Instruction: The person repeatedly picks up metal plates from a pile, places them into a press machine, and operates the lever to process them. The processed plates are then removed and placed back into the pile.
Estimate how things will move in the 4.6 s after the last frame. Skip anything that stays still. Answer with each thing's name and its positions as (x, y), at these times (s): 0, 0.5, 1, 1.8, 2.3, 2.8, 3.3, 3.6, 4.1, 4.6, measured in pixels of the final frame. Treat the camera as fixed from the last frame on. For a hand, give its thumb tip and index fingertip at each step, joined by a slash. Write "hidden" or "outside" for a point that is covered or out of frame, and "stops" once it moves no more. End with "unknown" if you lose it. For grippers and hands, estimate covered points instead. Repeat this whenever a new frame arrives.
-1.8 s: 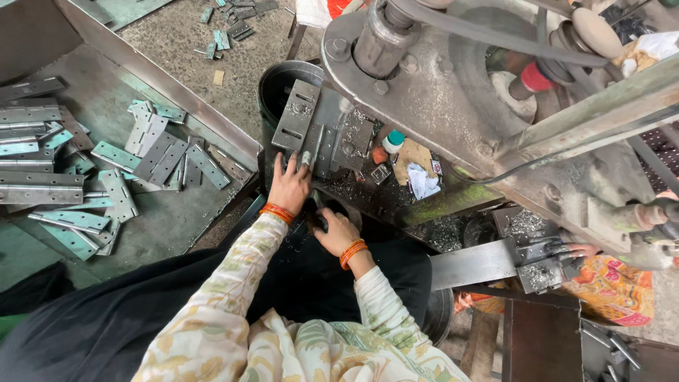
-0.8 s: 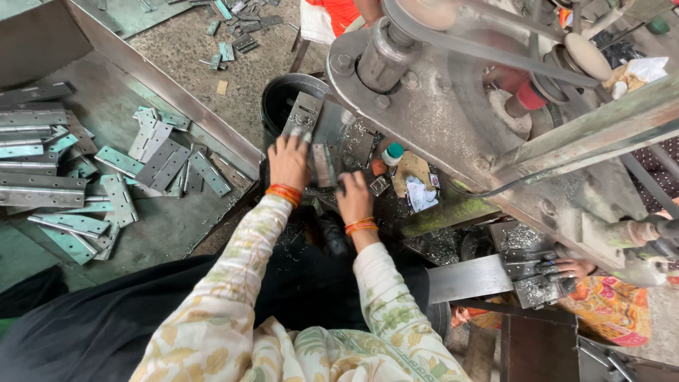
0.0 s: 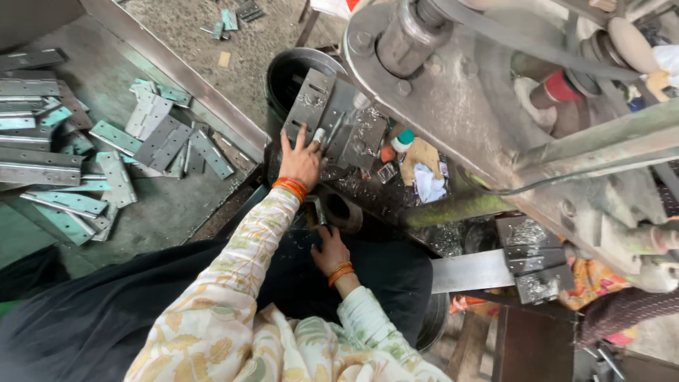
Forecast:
press lever with black grip: (320, 219) (317, 225) (315, 221) (318, 215) (316, 196) (318, 198) (319, 202) (321, 200) (319, 204) (320, 211)
steel hinge plate: (333, 129) (333, 127) (336, 107) (334, 98) hidden hidden hidden hidden hidden hidden
blue-grey steel hinge plate: (212, 155) (212, 155) (212, 155) (212, 155) (200, 149) (193, 148) (202, 153) (310, 135) (330, 129) (331, 131)
left hand: (318, 163)/(319, 150) (320, 152)/(323, 135) (325, 143)/(329, 125) (321, 136)/(318, 126) (229, 169)/(202, 158) (198, 187)/(189, 165) (211, 171)/(197, 162) (316, 178)/(304, 153) (317, 166)/(326, 153) (318, 158)/(316, 145)
right hand: (311, 251)/(317, 228) (309, 254)/(312, 234) (308, 249)/(312, 231) (313, 243)/(318, 222) (318, 223)/(323, 206) (320, 223)/(325, 206) (318, 227)/(322, 210) (319, 226)/(323, 208) (317, 235)/(320, 215) (317, 243)/(321, 221)

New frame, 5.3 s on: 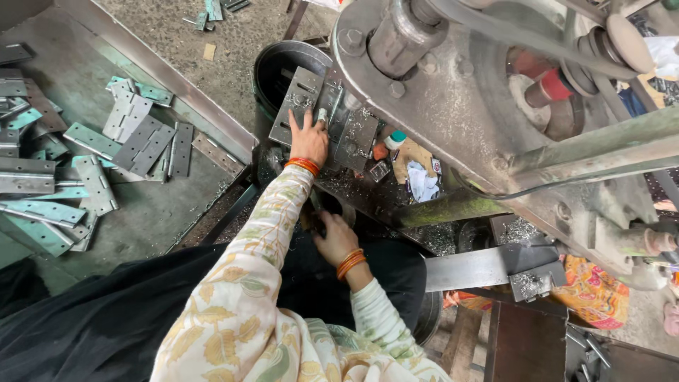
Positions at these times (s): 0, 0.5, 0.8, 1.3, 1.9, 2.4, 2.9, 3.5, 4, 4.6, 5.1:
press lever with black grip: (315, 207) (313, 208) (308, 221) (311, 206) (316, 207) (316, 207) (309, 200) (311, 209) stops
blue-grey steel hinge plate: (332, 110) (331, 105) (330, 102) (321, 118) (317, 181) (321, 155) (321, 127) (323, 116) (325, 108) (328, 96) (330, 91)
left hand: (324, 137)/(321, 133) (320, 137)/(319, 126) (321, 127)/(323, 109) (315, 153)/(310, 139) (302, 163)/(298, 152) (291, 148)/(281, 128) (308, 162)/(307, 148) (312, 144)/(312, 135) (316, 135)/(315, 128) (318, 129)/(316, 119) (322, 129)/(319, 121)
right hand: (313, 235)/(317, 215) (312, 238)/(316, 216) (303, 248)/(305, 230) (308, 236)/(312, 214) (326, 204)/(336, 185) (338, 178)/(340, 163) (309, 230)/(313, 203) (308, 242)/(311, 220) (307, 235)/(309, 217) stops

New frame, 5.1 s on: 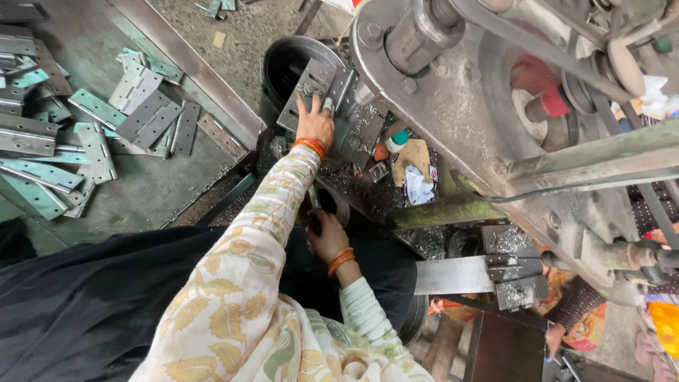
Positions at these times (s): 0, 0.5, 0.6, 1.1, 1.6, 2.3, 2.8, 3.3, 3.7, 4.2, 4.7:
brownish steel hinge plate: (222, 137) (222, 137) (222, 137) (207, 134) (198, 131) (203, 156) (208, 158) (217, 130) (332, 129) (337, 118) (330, 112)
left hand: (329, 128)/(326, 120) (332, 127)/(333, 115) (324, 132)/(327, 113) (232, 148)/(205, 136) (211, 149)/(198, 130) (198, 180)/(189, 149) (200, 176)/(197, 146) (218, 140)/(191, 121) (311, 180)/(324, 149) (306, 155)/(328, 133) (314, 135)/(315, 121)
right hand: (309, 228)/(313, 210) (300, 240)/(303, 226) (302, 239)/(306, 223) (308, 216)/(312, 200) (310, 218)/(314, 201) (308, 222)/(311, 205) (307, 225)/(311, 206) (304, 227)/(309, 208) (306, 228)/(312, 206) (298, 244)/(301, 224) (299, 237)/(305, 218)

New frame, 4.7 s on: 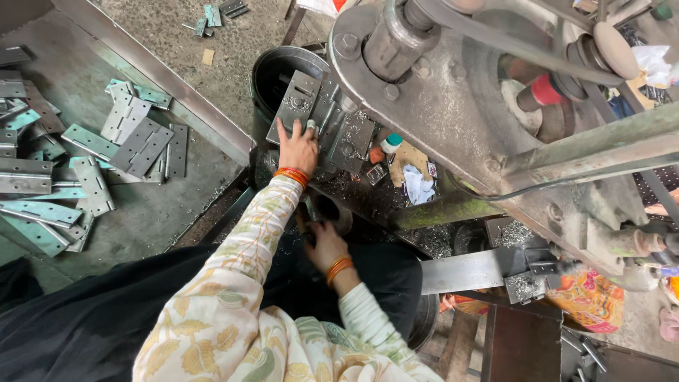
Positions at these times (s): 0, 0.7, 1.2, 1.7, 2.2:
brownish steel hinge plate: (326, 118) (335, 106) (335, 100) (333, 98) (319, 144)
left hand: (314, 141)/(314, 127) (325, 133)/(329, 116) (326, 125)/(328, 109) (323, 128)/(324, 115) (301, 173)/(306, 155)

